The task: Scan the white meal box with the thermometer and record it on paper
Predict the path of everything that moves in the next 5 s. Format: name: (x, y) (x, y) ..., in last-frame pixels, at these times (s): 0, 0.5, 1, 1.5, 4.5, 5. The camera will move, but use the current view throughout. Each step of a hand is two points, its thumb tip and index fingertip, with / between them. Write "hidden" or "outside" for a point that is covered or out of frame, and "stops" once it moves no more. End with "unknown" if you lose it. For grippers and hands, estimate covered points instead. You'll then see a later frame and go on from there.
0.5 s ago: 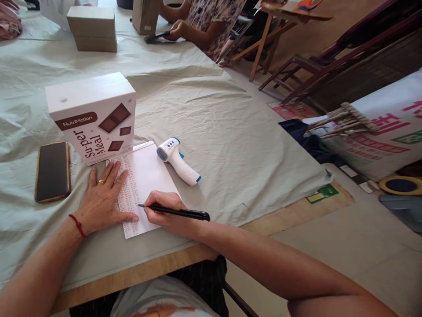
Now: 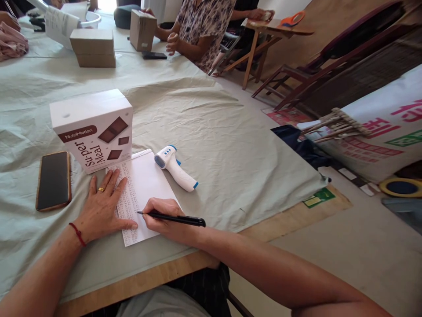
black pen: (172, 217) (174, 214) (174, 215) (172, 216) (172, 203) (170, 206)
right hand: (147, 213)/(148, 219) (148, 213)/(150, 218) (149, 212)/(151, 217) (150, 213)/(152, 219) (153, 206)/(149, 192) (151, 211)/(146, 191)

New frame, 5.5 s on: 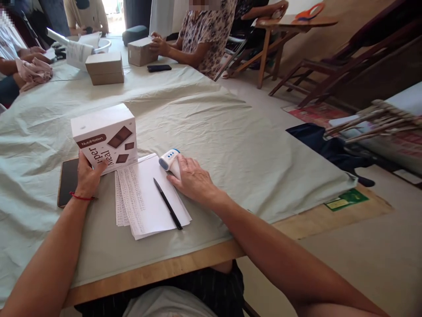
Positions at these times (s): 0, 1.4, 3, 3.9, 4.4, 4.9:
white Super Meal box: (105, 140) (119, 141) (105, 136) stops
white and blue infrared thermometer: (177, 167) (145, 176) (175, 163) (179, 171) stops
black pen: (167, 203) (167, 203) (167, 203) (168, 190) (181, 189) (185, 183)
left hand: (111, 162)/(97, 152) (123, 164)/(110, 152) (110, 162)/(88, 146) (149, 237)/(151, 200) (152, 228)/(159, 222) (156, 223)/(161, 220)
right hand: (171, 175)/(175, 157) (138, 181)/(143, 183) (165, 179)/(167, 176) (159, 180)/(149, 179) (155, 179)/(151, 175) (162, 174)/(150, 170)

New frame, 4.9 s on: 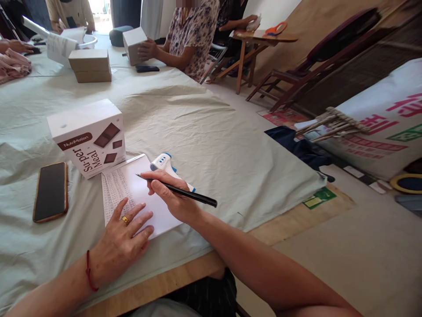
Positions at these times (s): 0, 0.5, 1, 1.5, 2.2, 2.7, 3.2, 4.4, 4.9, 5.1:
black pen: (177, 189) (165, 205) (175, 215) (173, 217) (171, 219) (171, 217) (169, 217) (173, 216) stops
left hand: (147, 235)/(153, 232) (146, 242)/(148, 238) (147, 248)/(152, 237) (147, 250)/(152, 238) (148, 248)/(151, 239) stops
right hand: (152, 182)/(140, 177) (142, 210)/(137, 208) (149, 216)/(149, 220) (147, 217)/(148, 221) (147, 219)/(146, 223) (147, 217)/(147, 221) (146, 218)/(146, 223) (149, 217)/(149, 221) stops

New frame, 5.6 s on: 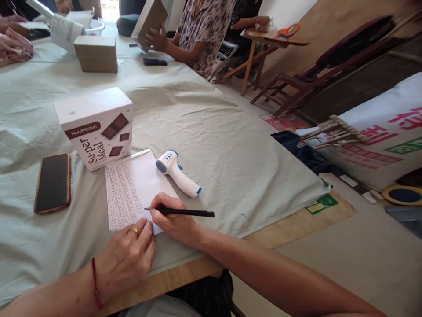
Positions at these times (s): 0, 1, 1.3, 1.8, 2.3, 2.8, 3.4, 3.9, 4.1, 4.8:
white Super Meal box: (96, 131) (98, 129) (98, 129) (106, 138) (115, 151) stops
white and blue infrared thermometer: (177, 174) (177, 174) (177, 174) (177, 174) (175, 169) (158, 189) (154, 191) (154, 192) (153, 192) (179, 178)
black pen: (179, 211) (163, 191) (166, 193) (171, 198) stops
right hand: (153, 208)/(153, 213) (149, 203)/(141, 187) (145, 221)/(134, 191) (145, 224)/(136, 192) (175, 176)/(177, 173) (154, 199)/(153, 199) (149, 201)/(152, 200) (148, 203)/(149, 200) (147, 205)/(145, 197) (169, 188)/(168, 182)

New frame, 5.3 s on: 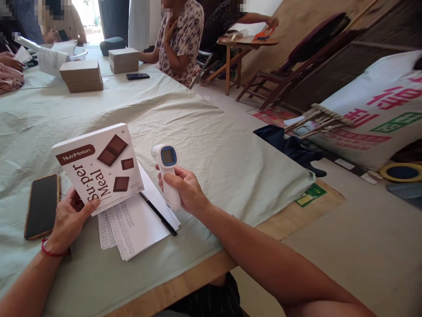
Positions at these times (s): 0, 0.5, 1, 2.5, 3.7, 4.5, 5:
white Super Meal box: (100, 170) (80, 161) (83, 154) (93, 153) stops
white and blue infrared thermometer: (168, 175) (161, 168) (158, 174) (163, 180) stops
black pen: (158, 213) (158, 213) (158, 213) (156, 210) (170, 234) (163, 231) (162, 233)
left hand: (101, 197)/(92, 187) (89, 190)/(76, 183) (92, 184)/(76, 174) (135, 251)/(126, 199) (140, 256)/(136, 205) (141, 257)/(135, 206) unknown
right hand: (160, 176)/(159, 177) (156, 179)/(155, 170) (155, 184)/(154, 175) (154, 197)/(145, 198) (145, 228)/(140, 227) (142, 232)/(143, 235) (143, 232)/(143, 238)

